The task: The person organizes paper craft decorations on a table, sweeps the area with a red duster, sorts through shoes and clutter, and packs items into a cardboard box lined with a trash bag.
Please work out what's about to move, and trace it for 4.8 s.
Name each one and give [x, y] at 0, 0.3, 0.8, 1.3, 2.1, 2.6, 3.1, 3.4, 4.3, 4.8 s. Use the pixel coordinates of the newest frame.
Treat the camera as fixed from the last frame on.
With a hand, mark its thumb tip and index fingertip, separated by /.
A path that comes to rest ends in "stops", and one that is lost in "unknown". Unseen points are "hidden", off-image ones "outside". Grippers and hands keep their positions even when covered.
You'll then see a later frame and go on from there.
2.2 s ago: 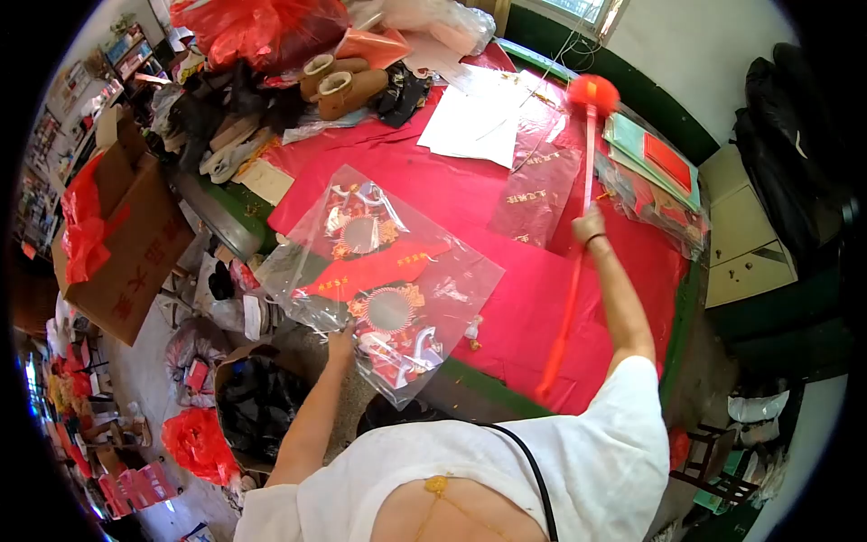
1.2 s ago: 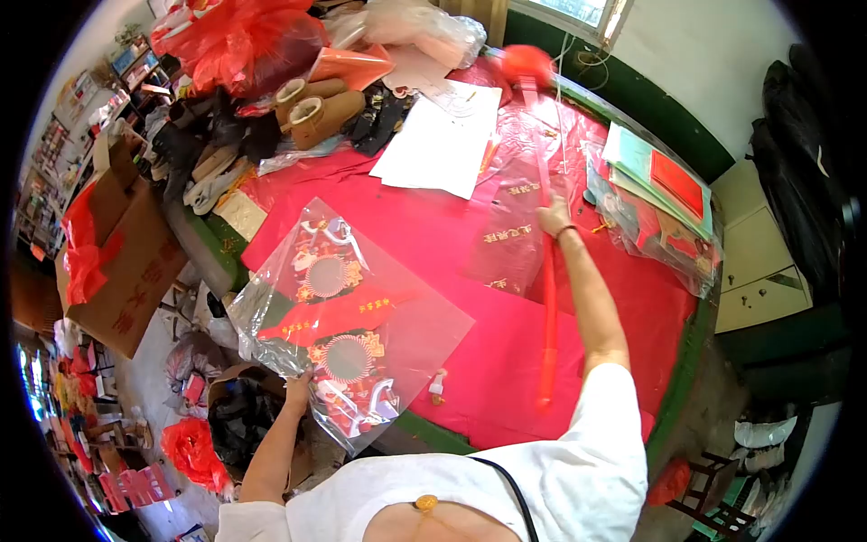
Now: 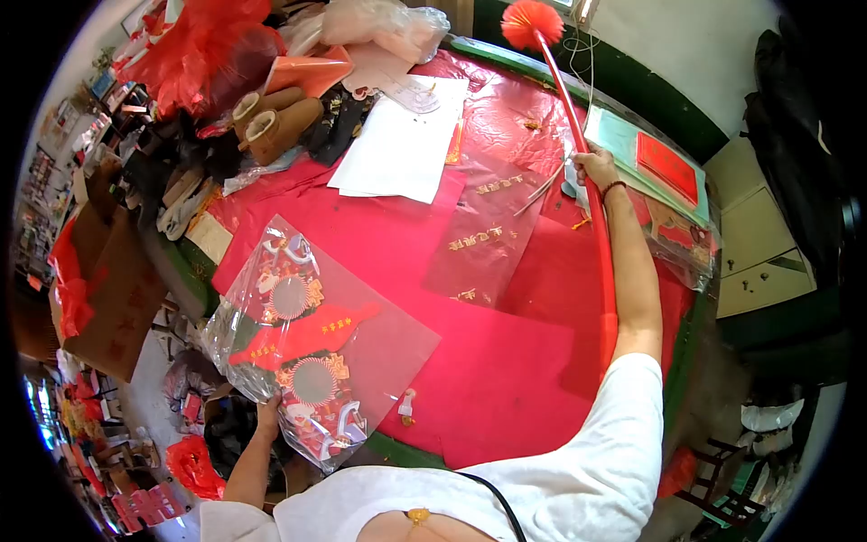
red long-handled duster: [591, 183] [655, 204] [596, 228] [581, 300] [536, 433] [560, 512] [370, 487] [465, 478] outside outside
red paper decoration in clear sleeve: [312, 339] [311, 338] [312, 340] [308, 346] [300, 357] [292, 372] [194, 422] [156, 460] [176, 509] [182, 512]
left hand: [278, 395]/[279, 389] [279, 395]/[278, 388] [281, 393]/[280, 391] [279, 394]/[278, 390] [278, 391]/[282, 391] [280, 398]/[280, 391] [165, 427]/[163, 412] [137, 473]/[135, 463] [159, 519]/[160, 518] [154, 523]/[152, 520]
right hand: [577, 158]/[577, 144] [651, 182]/[656, 181] [597, 234]/[602, 211] [574, 375]/[595, 334] [509, 482]/[534, 459] outside outside [424, 537]/[444, 515] outside outside

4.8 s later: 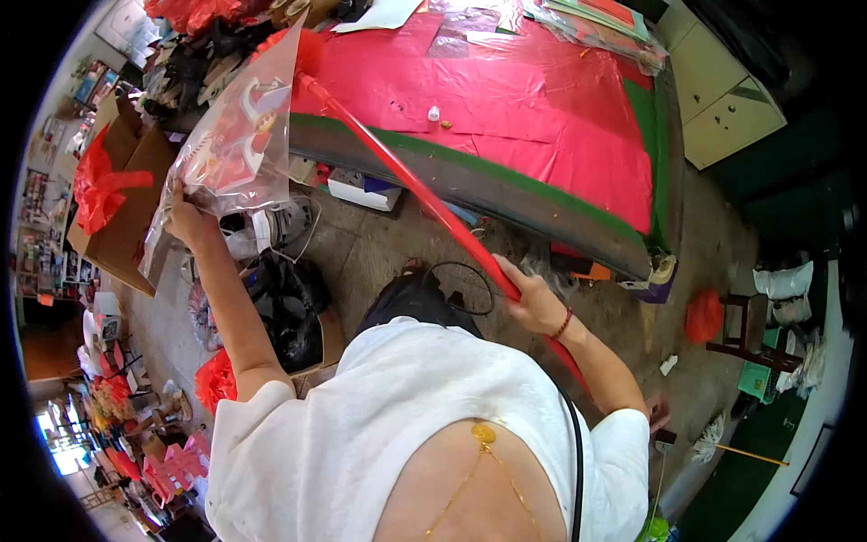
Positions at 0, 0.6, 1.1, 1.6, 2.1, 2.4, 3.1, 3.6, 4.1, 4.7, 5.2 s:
red long-handled duster: [433, 203] [500, 80] [421, 85] [547, 178] stops
red paper decoration in clear sleeve: [233, 142] [273, 84] [273, 102] [448, 85] [715, 330] [717, 412] [695, 445] [767, 369] [802, 275] [798, 282] [805, 312]
left hand: [180, 181]/[180, 180] [265, 119]/[264, 114] [241, 111]/[242, 105] [398, 66]/[398, 52] [697, 289]/[695, 280] [717, 270]/[710, 271] [687, 319]/[683, 319] [716, 303]/[709, 303] [788, 281]/[785, 285] [798, 272]/[794, 264] [800, 332]/[799, 330]
right hand: [508, 299]/[500, 257] [498, 143]/[506, 113] [461, 117]/[457, 93] [560, 130]/[525, 131] [737, 380]/[733, 374] [716, 435]/[711, 440] [701, 454]/[698, 455] [765, 383]/[764, 385] [807, 310]/[806, 308] [804, 282]/[802, 278] [804, 314]/[802, 313]

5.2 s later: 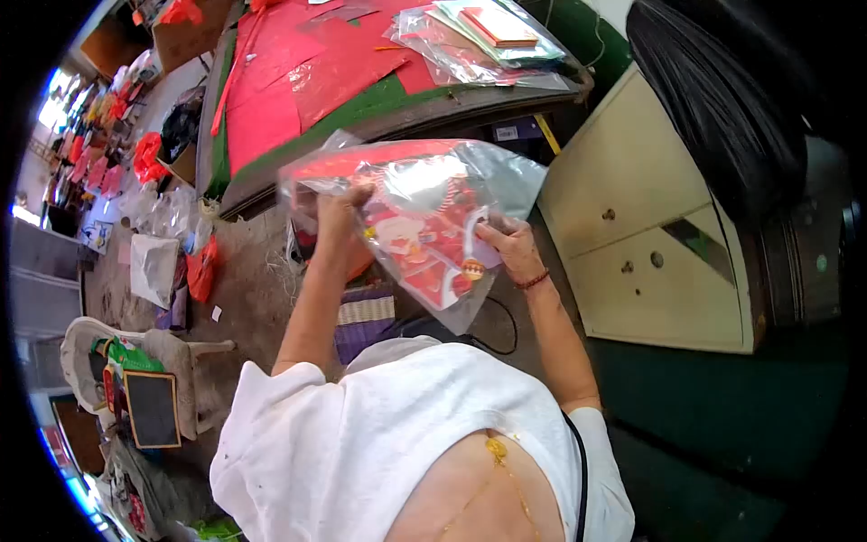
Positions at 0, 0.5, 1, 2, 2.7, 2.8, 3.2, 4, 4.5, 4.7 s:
red paper decoration in clear sleeve: [413, 217] [292, 405] [179, 292] hidden hidden hidden hidden hidden hidden outside
stack of green packets and red cards: [494, 30] [494, 30] [494, 30] outside outside outside outside outside outside outside
left hand: [358, 245]/[349, 229] [277, 469]/[263, 455] [117, 321]/[113, 326] outside outside outside outside outside outside [435, 23]/[438, 26]
right hand: [474, 287]/[471, 284] [500, 230]/[509, 214] [363, 157]/[354, 148] [506, 1]/[509, 11] [556, 0]/[565, 37] outside/[559, 34] [533, 1]/[535, 16] [524, 1]/[520, 10] outside outside

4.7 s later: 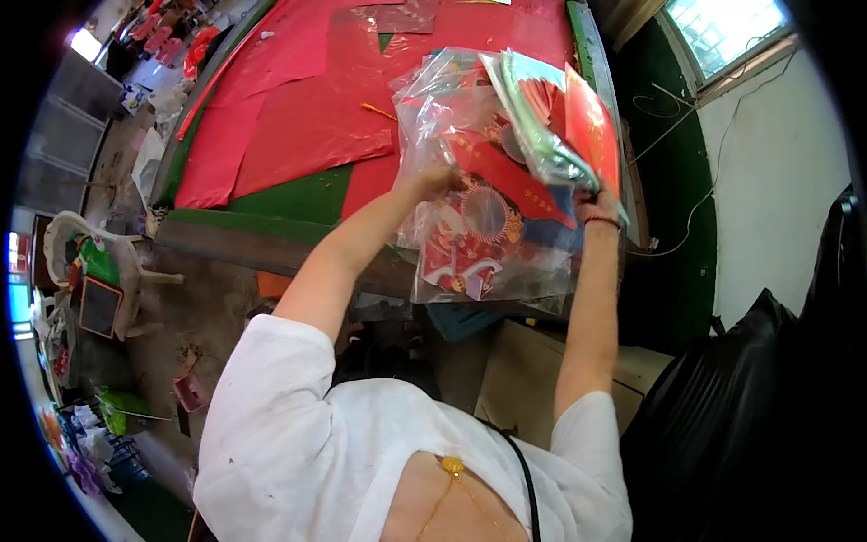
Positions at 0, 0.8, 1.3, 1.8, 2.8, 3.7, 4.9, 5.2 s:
red paper decoration in clear sleeve: [488, 203] [409, 182] [389, 174] [418, 181] stops
stack of green packets and red cards: [562, 125] [551, 158] [547, 164] [548, 158] [406, 128] [393, 162] [535, 161] [526, 158]
left hand: [461, 182]/[465, 182] [366, 168]/[368, 167] [342, 168]/[341, 165] [523, 161]/[505, 169] [340, 148]/[351, 150] [336, 166]/[336, 179] [277, 363]/[272, 351] [259, 469]/[261, 470]
right hand: [598, 170]/[590, 172] [578, 216]/[571, 217] [565, 227]/[559, 237] [574, 217]/[566, 221] [418, 206]/[425, 200] [438, 159]/[460, 170] [521, 193]/[562, 189] [280, 264]/[285, 233]

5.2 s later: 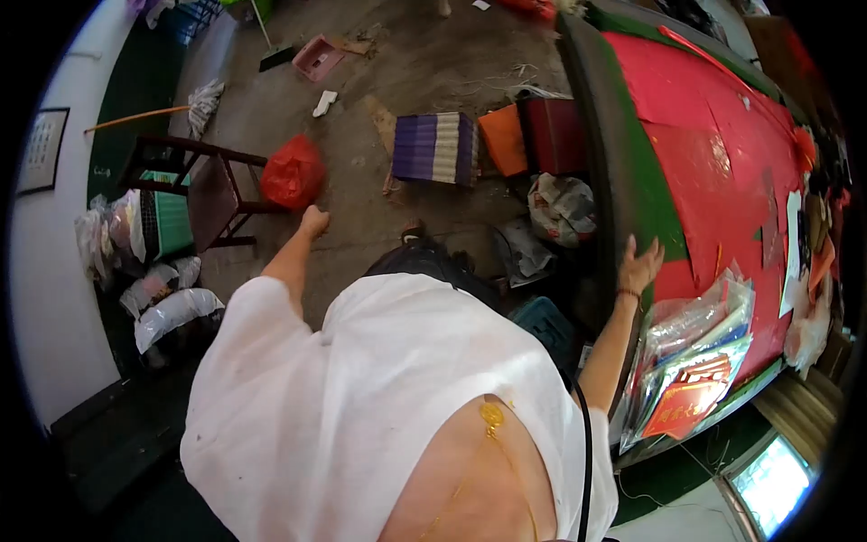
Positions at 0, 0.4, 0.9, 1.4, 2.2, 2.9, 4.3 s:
red long-handled duster: [738, 81] [738, 81] [738, 81] [738, 81] [738, 81] [757, 105] [752, 255]
left hand: [326, 213]/[322, 213] [267, 256]/[268, 260] [246, 166]/[247, 168] [265, 45]/[267, 47] outside outside [776, 68]/[778, 72]
right hand: [635, 241]/[658, 239] [599, 179]/[641, 186] [597, 150]/[638, 171] [569, 47]/[607, 66] [627, 13]/[645, 34] [709, 56]/[706, 61] [784, 126]/[787, 136]

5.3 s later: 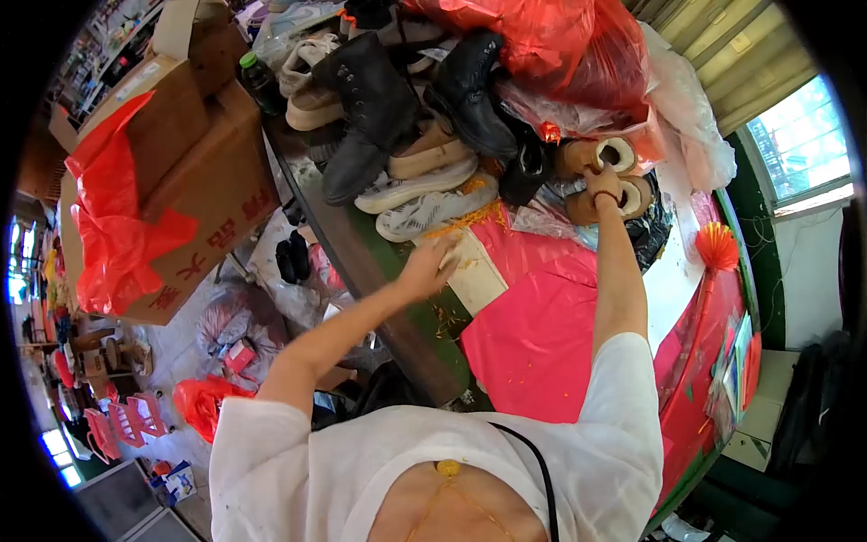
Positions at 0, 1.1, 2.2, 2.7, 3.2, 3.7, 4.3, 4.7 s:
pair of tan fur-lined boots: [606, 179] [598, 245] [598, 245] [592, 244] [620, 249] [533, 355] [333, 515] outside
black leather ankle boot: [470, 92] [478, 108] [468, 315] [468, 310] [316, 425] [272, 537] outside outside
black leather ankle boot: [526, 165] [534, 162] [497, 361] [497, 355] [396, 458] outside outside outside
left hand: [457, 260]/[457, 243] [465, 63]/[480, 61] [518, 375]/[496, 340] [492, 374]/[508, 343] [340, 498]/[314, 481] outside outside outside
right hand: [583, 168]/[603, 162] [524, 188]/[535, 172] [489, 401]/[500, 383] [598, 274]/[618, 270] [614, 303]/[610, 300] [410, 463]/[420, 454] [316, 540]/[312, 533] outside

